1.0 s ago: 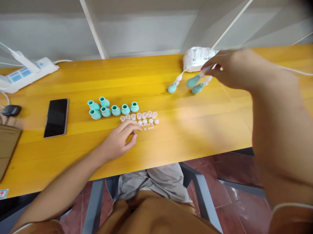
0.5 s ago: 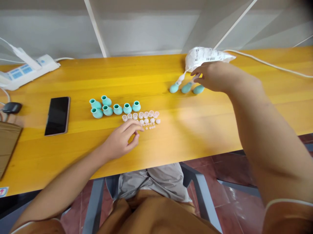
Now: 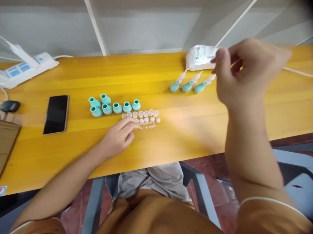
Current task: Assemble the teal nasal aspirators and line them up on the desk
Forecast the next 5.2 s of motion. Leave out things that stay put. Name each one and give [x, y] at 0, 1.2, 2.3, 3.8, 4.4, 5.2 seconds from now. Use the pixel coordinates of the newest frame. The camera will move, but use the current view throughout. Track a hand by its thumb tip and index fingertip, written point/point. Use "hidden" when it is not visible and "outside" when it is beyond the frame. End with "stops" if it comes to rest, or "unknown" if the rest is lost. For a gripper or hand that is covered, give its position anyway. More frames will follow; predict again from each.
white nozzle tip: [158, 120] [158, 120] [159, 121] [144, 129] [144, 127] [144, 130]
left hand: [131, 128]/[140, 131] [140, 134]/[151, 129] [141, 135]/[146, 136] [141, 132]/[141, 132] [141, 131]/[142, 131] [144, 132]/[139, 131]
right hand: [217, 57]/[214, 71] [161, 123]/[162, 120] [157, 122]/[161, 122] [146, 132]/[147, 129] [145, 133]/[148, 128] [146, 134]/[147, 131]

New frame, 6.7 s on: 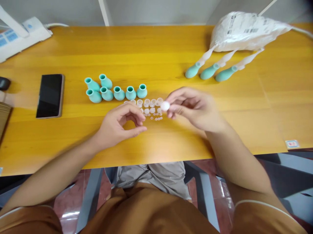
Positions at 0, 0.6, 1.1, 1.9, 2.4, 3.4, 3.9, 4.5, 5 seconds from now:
white nozzle tip: [165, 106] [172, 97] [173, 99] stops
clear plastic connector tube: [159, 102] [159, 102] [159, 102] [159, 102] [171, 105] [157, 120] [152, 123] stops
left hand: [147, 129]/[143, 123] [143, 126]/[144, 128] [141, 125]/[144, 128] [147, 120]/[151, 116] [149, 119]/[148, 120] [147, 120]/[145, 120] [149, 124]/[149, 123] [149, 127]/[149, 124] [150, 127]/[149, 125]
right hand: [166, 108]/[165, 105] [177, 99]/[176, 99] [176, 101]/[176, 101] [167, 107]/[162, 104] [167, 106]/[163, 108] [154, 125]/[154, 121] [149, 129]/[150, 125] stops

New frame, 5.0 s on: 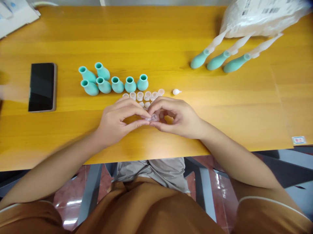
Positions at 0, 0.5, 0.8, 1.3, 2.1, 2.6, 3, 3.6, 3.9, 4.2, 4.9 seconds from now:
white nozzle tip: [176, 92] [176, 92] [176, 92] [176, 92] [176, 92] [176, 92] [176, 92] [176, 92] [177, 93] [173, 101] [153, 117]
clear plastic connector tube: [153, 118] [155, 114] [154, 114] [154, 115] [152, 119] [152, 126] [156, 145] [148, 129] [145, 121] [144, 118] [141, 118]
left hand: [151, 122]/[150, 120] [151, 121]/[151, 117] [150, 120]/[152, 116] [150, 123]/[154, 118] [153, 129]/[149, 112] [144, 128]/[155, 118] [153, 145]/[166, 140] [152, 132]/[152, 130] [148, 123]/[152, 120] [150, 122]/[154, 116] [148, 123]/[142, 117]
right hand: [149, 125]/[149, 120] [150, 122]/[150, 116] [150, 120]/[150, 114] [150, 123]/[150, 116] [150, 128]/[151, 116] [151, 119]/[158, 114] [169, 100]/[177, 96] [178, 97]/[176, 84] [173, 95]/[169, 94] [166, 108]/[161, 102] [153, 123]/[148, 119]

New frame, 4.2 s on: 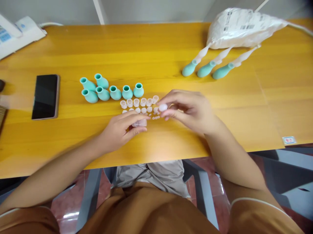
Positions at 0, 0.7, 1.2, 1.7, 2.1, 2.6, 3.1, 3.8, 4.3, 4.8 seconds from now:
white nozzle tip: [163, 107] [146, 122] [145, 124] [144, 125] [144, 125] [144, 123] [144, 127] [148, 130] [177, 115] [191, 102]
clear plastic connector tube: [140, 123] [137, 123] [138, 124] [138, 125] [137, 125] [136, 125] [138, 128] [138, 131] [160, 110] [171, 99]
left hand: [146, 127]/[150, 121] [145, 127]/[139, 121] [145, 129]/[136, 126] [146, 130]/[135, 128] [146, 130]/[135, 127] [150, 132]/[133, 125] [150, 135]/[135, 130] [148, 142]/[140, 128] [89, 87]/[84, 83] [91, 100]/[81, 95]
right hand: [160, 114]/[155, 108] [148, 127]/[143, 124] [148, 128]/[145, 126] [147, 130]/[144, 128] [145, 129]/[144, 126] [148, 128]/[145, 127] [148, 132]/[151, 130] [149, 137]/[155, 132] [178, 113]/[183, 129] [194, 96]/[185, 117]

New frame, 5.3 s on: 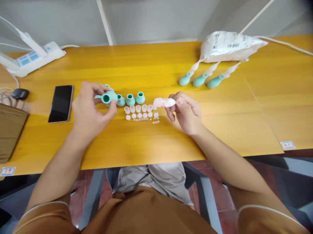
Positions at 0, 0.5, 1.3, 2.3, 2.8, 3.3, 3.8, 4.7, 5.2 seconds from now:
white nozzle tip: [171, 102] [163, 113] [157, 115] [153, 119] [152, 121] stops
clear plastic connector tube: [160, 103] [153, 117] [147, 118] [144, 121] [143, 121] [146, 122] stops
teal rubber bulb: [109, 98] [129, 119] [132, 122] [130, 122] [130, 122] [134, 124] [134, 125] stops
left hand: [117, 103]/[104, 94] [132, 122]/[136, 114] [134, 125]/[140, 118] [141, 125]/[140, 118] [141, 124]/[139, 119] [141, 127]/[141, 119] [142, 129]/[142, 122] [144, 131]/[142, 123] [145, 133]/[143, 124]
right hand: [176, 100]/[173, 113] [167, 107]/[170, 124] [161, 113]/[161, 122] [151, 124]/[153, 123] [149, 127]/[145, 120] [151, 127]/[147, 123] [151, 126]/[148, 124] [149, 130]/[145, 122] [149, 131]/[146, 123]

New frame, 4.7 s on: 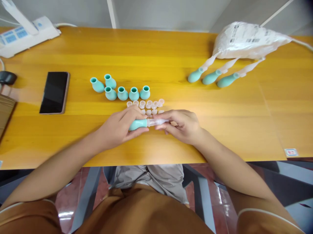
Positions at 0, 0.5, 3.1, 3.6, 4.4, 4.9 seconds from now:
white nozzle tip: [161, 122] [160, 122] hidden hidden [263, 80] [263, 80]
clear plastic connector tube: [152, 122] [152, 123] hidden hidden [251, 85] [251, 85]
teal rubber bulb: [138, 124] [138, 125] hidden hidden [235, 91] [235, 91]
left hand: [147, 130]/[146, 121] [149, 132]/[147, 122] [140, 122]/[146, 117] [139, 121]/[146, 117] [135, 115]/[136, 117] [136, 117]/[133, 118]

